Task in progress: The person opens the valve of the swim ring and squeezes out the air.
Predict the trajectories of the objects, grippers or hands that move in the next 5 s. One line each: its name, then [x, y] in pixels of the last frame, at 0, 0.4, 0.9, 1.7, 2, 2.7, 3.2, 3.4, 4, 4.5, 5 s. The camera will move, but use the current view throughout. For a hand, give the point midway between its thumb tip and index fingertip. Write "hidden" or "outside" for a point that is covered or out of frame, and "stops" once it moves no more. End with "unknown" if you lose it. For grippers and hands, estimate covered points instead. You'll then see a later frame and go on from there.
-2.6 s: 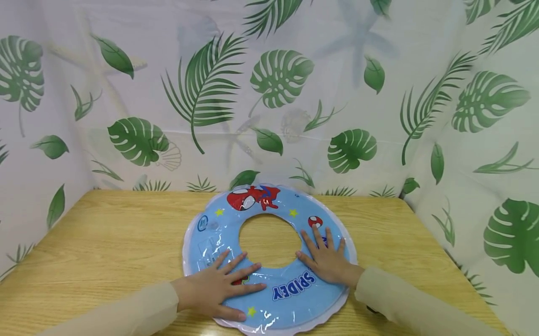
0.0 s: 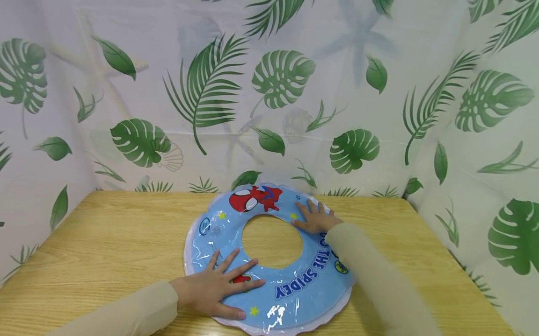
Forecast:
right hand: [300, 207] [293, 202] [292, 204] [269, 201] [269, 203] [250, 204] [250, 207] [245, 206] [239, 215] unknown

